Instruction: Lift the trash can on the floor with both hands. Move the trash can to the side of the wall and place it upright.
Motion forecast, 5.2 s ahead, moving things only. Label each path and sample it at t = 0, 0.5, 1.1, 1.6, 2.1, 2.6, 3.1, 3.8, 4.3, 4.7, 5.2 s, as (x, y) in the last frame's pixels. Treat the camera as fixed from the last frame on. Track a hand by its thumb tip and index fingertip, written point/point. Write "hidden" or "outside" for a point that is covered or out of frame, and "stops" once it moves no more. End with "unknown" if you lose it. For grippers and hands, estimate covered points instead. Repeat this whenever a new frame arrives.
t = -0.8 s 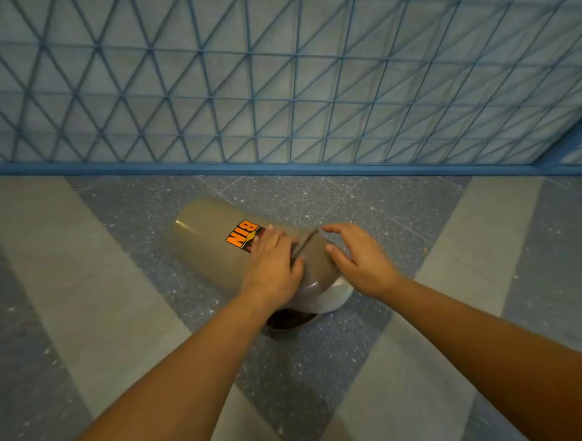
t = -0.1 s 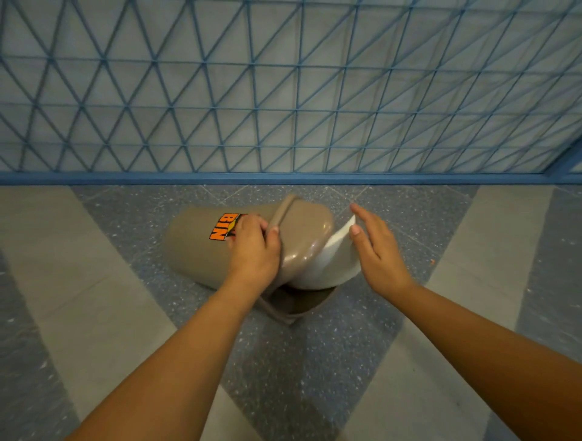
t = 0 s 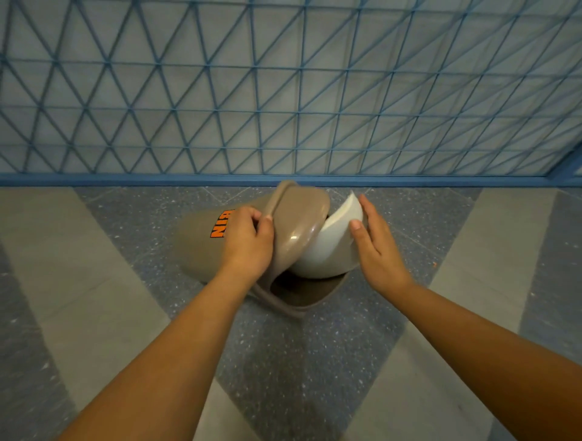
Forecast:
brown trash can with white swing lid: (271, 247) (281, 222) (262, 221) (261, 224) (274, 223) (307, 212) (301, 180) (295, 152) stops
left hand: (268, 212)/(265, 221) (227, 192)/(237, 202) (206, 207)/(216, 209) (194, 231)/(205, 225) (220, 252)/(224, 242) (260, 238)/(262, 226) (257, 191)/(260, 182) (255, 154)/(259, 150) (262, 161)/(261, 155) (259, 153)/(260, 151) (258, 153)/(260, 150)
right hand: (354, 219)/(359, 195) (323, 194)/(344, 158) (288, 187)/(315, 150) (312, 244)/(323, 205) (334, 239)/(326, 220) (368, 223)/(361, 209) (351, 185)/(346, 179) (338, 151)/(332, 150) stops

